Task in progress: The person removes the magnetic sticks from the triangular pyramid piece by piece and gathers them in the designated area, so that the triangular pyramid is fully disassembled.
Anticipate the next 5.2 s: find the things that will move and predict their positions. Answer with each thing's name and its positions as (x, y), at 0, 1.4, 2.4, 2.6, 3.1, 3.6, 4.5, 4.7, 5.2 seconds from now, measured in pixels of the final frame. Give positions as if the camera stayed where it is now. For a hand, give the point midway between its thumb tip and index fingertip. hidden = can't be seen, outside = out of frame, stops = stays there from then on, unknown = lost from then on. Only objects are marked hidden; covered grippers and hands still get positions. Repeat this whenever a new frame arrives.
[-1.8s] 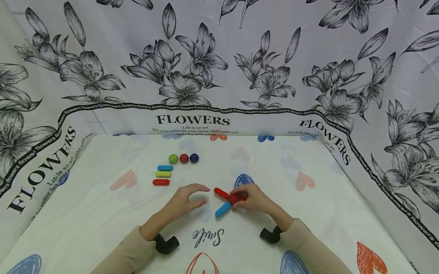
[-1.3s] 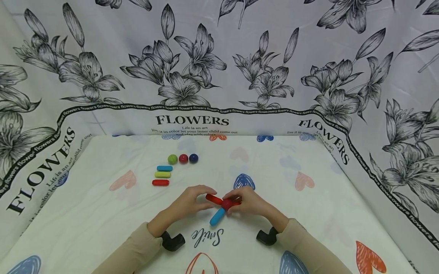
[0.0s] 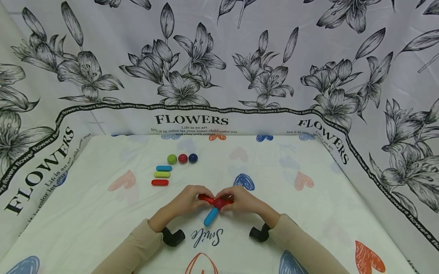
red magnetic stick: (206, 199) (191, 193) (167, 188) (163, 188) (157, 189) (158, 187) stops
blue magnetic stick: (211, 217) (209, 215) (208, 215) (208, 215) (208, 216) (208, 215) (206, 214) (205, 212) (205, 210)
red magnetic stick: (228, 201) hidden hidden hidden hidden hidden hidden (233, 210) (231, 210)
left hand: (208, 203) (191, 196) (166, 191) (162, 191) (156, 191) (156, 189) (164, 189) (172, 192) (190, 201)

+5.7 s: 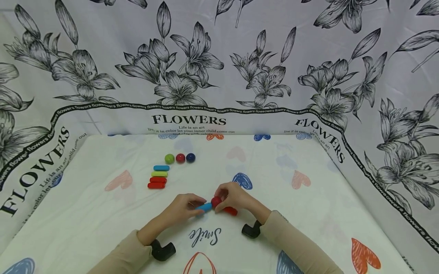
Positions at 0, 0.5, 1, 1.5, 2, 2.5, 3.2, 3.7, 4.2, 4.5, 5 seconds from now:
blue magnetic stick: (203, 207) (203, 207) (203, 207) (194, 204) (184, 202) (176, 200) (165, 196) (158, 194) (154, 191) stops
left hand: (199, 209) (201, 210) (200, 210) (191, 207) (183, 204) (173, 202) (163, 198) (155, 196) (151, 194) (151, 192) (152, 190)

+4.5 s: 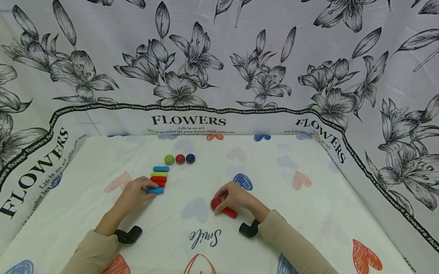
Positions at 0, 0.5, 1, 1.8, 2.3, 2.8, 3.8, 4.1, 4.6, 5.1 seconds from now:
red magnetic stick: (229, 212) (229, 212) (229, 212) (226, 214) (223, 214) (218, 213) (216, 213) (216, 213) (216, 213) (218, 217)
red magnetic ball: (216, 203) (216, 203) (216, 203) (216, 202) (215, 200) (213, 197) (214, 197) (214, 196) (214, 196) (216, 183)
left hand: (151, 193) (152, 191) (156, 192) (186, 209) (201, 217) (211, 214) (215, 216) (214, 216) (214, 215) (216, 219)
right hand: (209, 206) (209, 207) (209, 207) (209, 205) (208, 203) (207, 198) (208, 197) (208, 198) (207, 197) (209, 183)

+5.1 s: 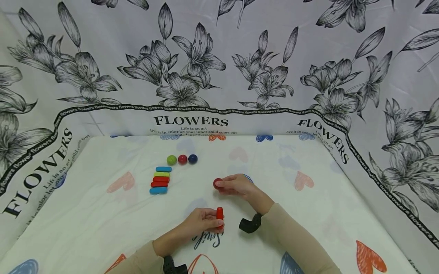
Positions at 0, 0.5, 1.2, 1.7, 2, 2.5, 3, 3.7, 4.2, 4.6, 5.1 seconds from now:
red magnetic stick: (220, 218) (220, 218) (220, 218) (220, 218) (220, 218) (220, 218) (220, 218) (220, 218) (220, 217) (220, 216) (211, 212)
red magnetic ball: (218, 183) (214, 176) (211, 165) (208, 160) stops
left hand: (218, 220) (218, 219) (219, 220) (218, 219) (218, 219) (218, 219) (218, 219) (219, 219) (219, 218) (219, 218) (209, 213)
right hand: (211, 184) (209, 175) (205, 164) (203, 160) (201, 159) (199, 158) (200, 158) (201, 159) (203, 158) (207, 158) (211, 163)

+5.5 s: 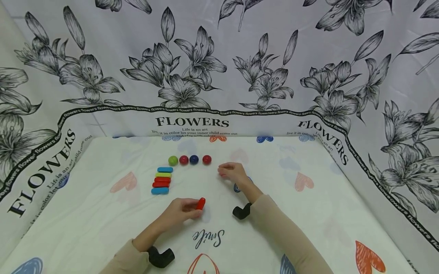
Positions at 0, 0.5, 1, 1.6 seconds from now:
red magnetic stick: (200, 205) (184, 201) (166, 199) (159, 199)
left hand: (197, 209) (179, 205) (160, 202) (152, 203)
right hand: (214, 169) (216, 172) (217, 176) (218, 178)

